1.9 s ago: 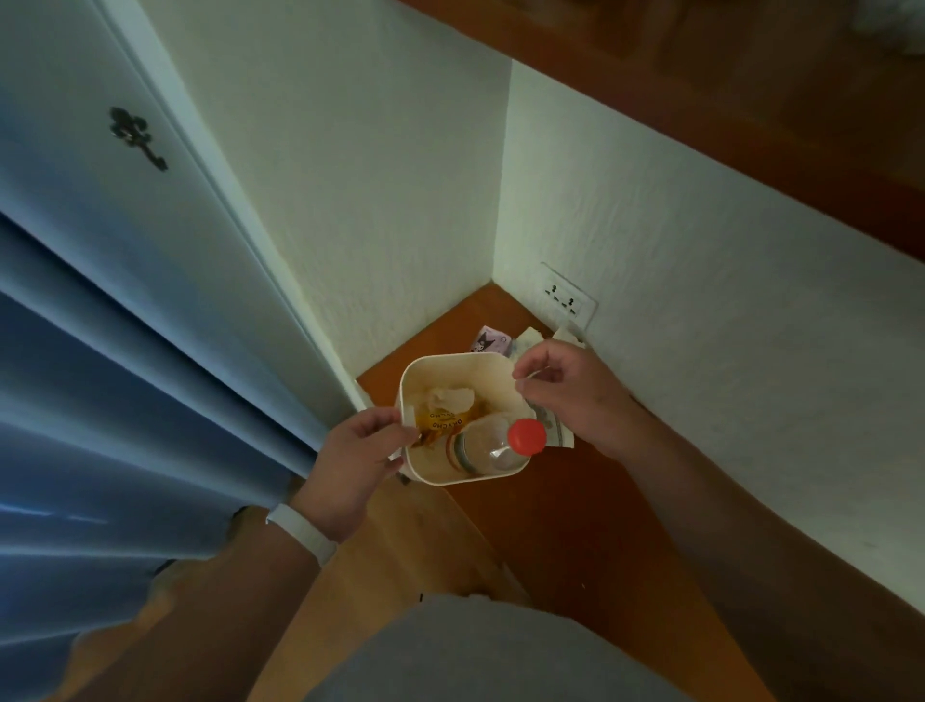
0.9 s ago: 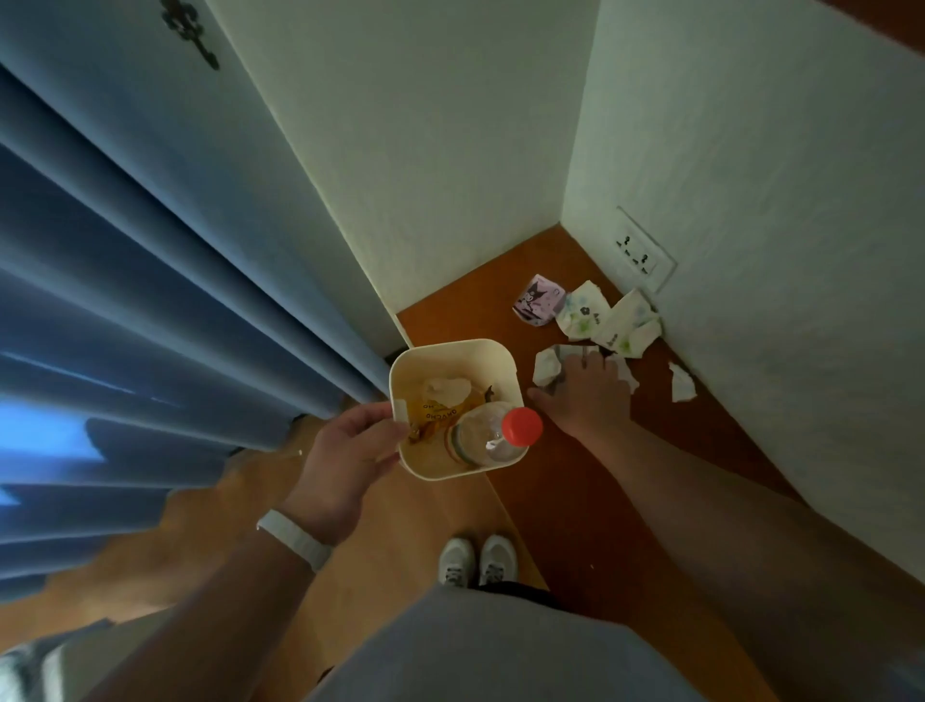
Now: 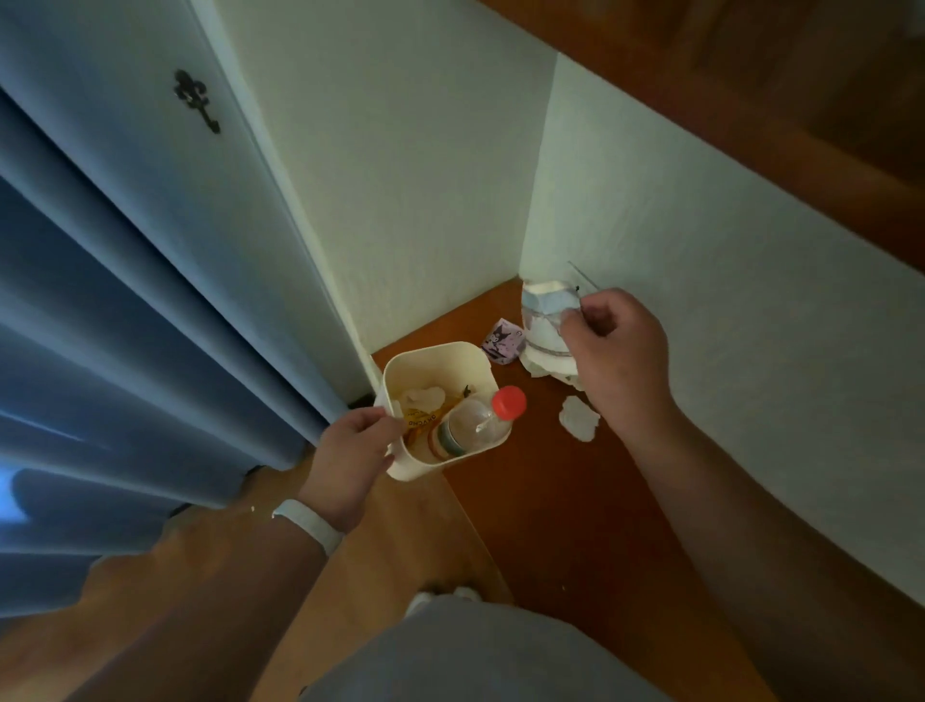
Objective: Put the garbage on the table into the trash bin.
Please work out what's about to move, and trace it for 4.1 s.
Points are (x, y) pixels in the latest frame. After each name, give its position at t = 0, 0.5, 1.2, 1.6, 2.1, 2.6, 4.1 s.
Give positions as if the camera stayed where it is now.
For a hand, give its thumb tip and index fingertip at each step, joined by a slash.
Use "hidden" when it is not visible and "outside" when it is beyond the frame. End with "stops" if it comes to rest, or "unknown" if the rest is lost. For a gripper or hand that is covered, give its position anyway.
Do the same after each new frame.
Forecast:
small cream trash bin: (438, 407) (415, 399) (452, 409) (466, 415) (462, 419) (482, 405) (456, 309)
gray and white crushed paper cup: (549, 318) (437, 382) (436, 331) stops
rounded white paper scrap: (578, 418) (578, 418) (578, 418) (579, 415) (571, 444) (544, 355) hidden
left hand: (401, 421)/(403, 416) (402, 408)/(400, 407) (409, 418)/(412, 417) (422, 430)/(425, 429) (417, 436)/(419, 433) (436, 407)/(443, 405) (417, 307)/(422, 304)
right hand: (566, 311)/(569, 314) (437, 377)/(444, 377) (581, 383)/(584, 370) (584, 449)/(584, 413) (581, 448)/(577, 440) (560, 361)/(552, 353) (562, 361)/(560, 359)

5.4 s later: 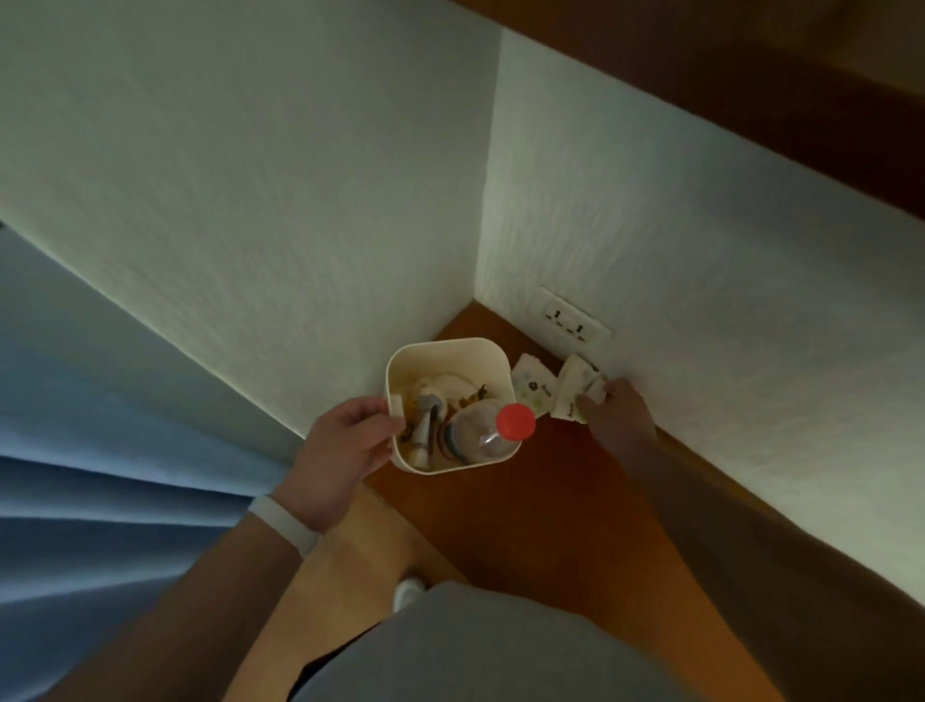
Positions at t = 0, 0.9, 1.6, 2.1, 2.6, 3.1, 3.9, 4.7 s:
small cream trash bin: (451, 405) (453, 403) (443, 418) (444, 416) (449, 408) (441, 416) (447, 415) (421, 418)
crushed paper cup with green print: (578, 388) (566, 342) (444, 386) (431, 371) stops
crushed paper cup with dark flower print: (533, 385) (533, 385) (533, 385) (533, 385) (524, 375) (535, 338) (460, 376) (414, 398)
small white paper scrap: (653, 439) (653, 439) (653, 439) (653, 439) (653, 439) (653, 439) hidden (511, 378)
left hand: (399, 422)/(407, 411) (401, 417)/(406, 408) (392, 428)/(398, 420) (392, 435)/(399, 424) (397, 427)/(406, 415) (387, 431)/(396, 424) (394, 423)/(401, 415) (367, 442)/(377, 430)
right hand: (581, 394)/(605, 387) (575, 363)/(574, 348) (465, 380)/(463, 358) (545, 384)/(550, 374) (522, 393)/(543, 381) (561, 352)/(566, 323) (479, 382)/(475, 365) (522, 389)/(517, 355)

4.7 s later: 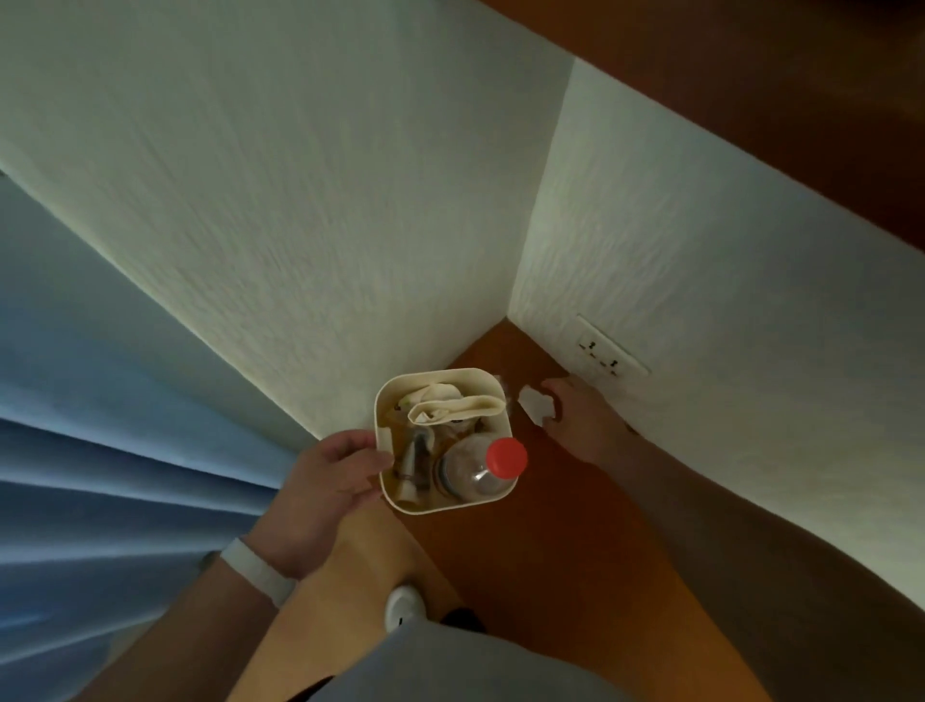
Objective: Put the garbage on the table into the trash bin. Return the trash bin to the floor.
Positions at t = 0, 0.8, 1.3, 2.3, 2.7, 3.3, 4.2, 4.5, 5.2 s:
small cream trash bin: (444, 440) (443, 445) (441, 451) (428, 452) (426, 453) (430, 450) (426, 467) (438, 480) (618, 590)
small white paper scrap: (536, 404) (519, 385) (467, 433) hidden hidden hidden hidden hidden hidden
pink cartoon wrapper: hidden hidden hidden (491, 393) (505, 417) (493, 374) (433, 492) stops
left hand: (386, 458)/(398, 447) (384, 458)/(395, 451) (385, 460)/(392, 452) (371, 482)/(382, 471) (370, 480)/(380, 469) (386, 451)/(387, 444) (375, 467)/(379, 462) (392, 473)/(400, 468) (549, 552)/(556, 543)
right hand: (547, 418)/(546, 382) (529, 381)/(518, 385) (476, 422)/(452, 423) (488, 404)/(504, 366) (513, 409)/(521, 411) (513, 371)/(536, 387) (503, 454)/(527, 424) (495, 520)/(528, 460) (645, 683)/(714, 619)

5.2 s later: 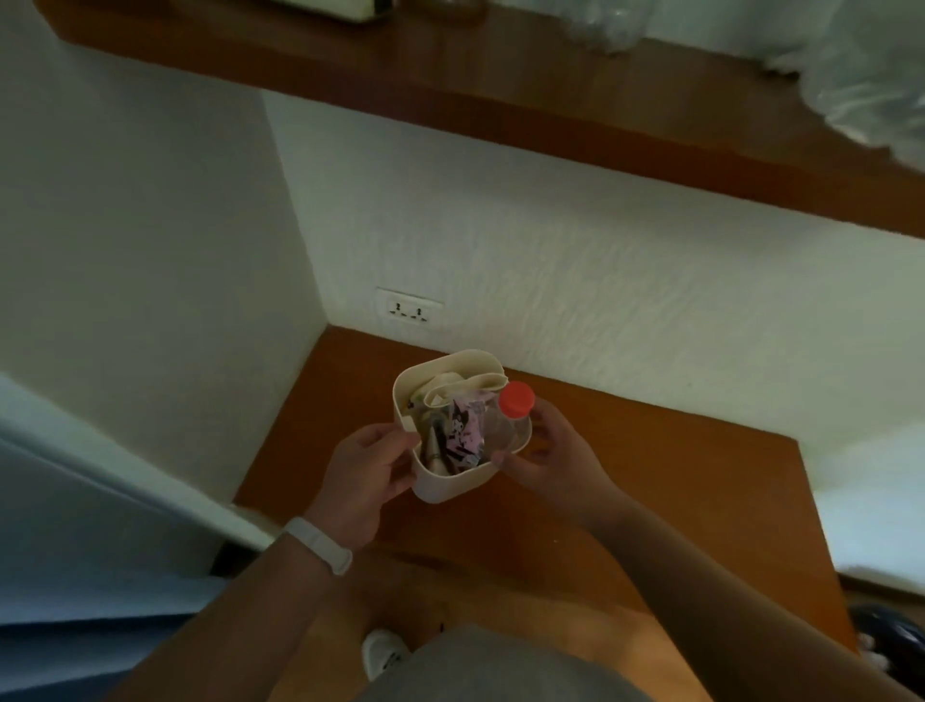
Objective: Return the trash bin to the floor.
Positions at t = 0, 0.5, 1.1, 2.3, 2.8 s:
small cream trash bin: (458, 424) (740, 489) outside (821, 434) (825, 432)
left hand: (413, 437)/(417, 431) (674, 482)/(680, 482) (864, 560)/(854, 552) (762, 428)/(772, 427) (779, 408)/(757, 410)
right hand: (489, 455)/(506, 396) (789, 540)/(804, 476) outside (865, 469)/(875, 436) (879, 462)/(884, 434)

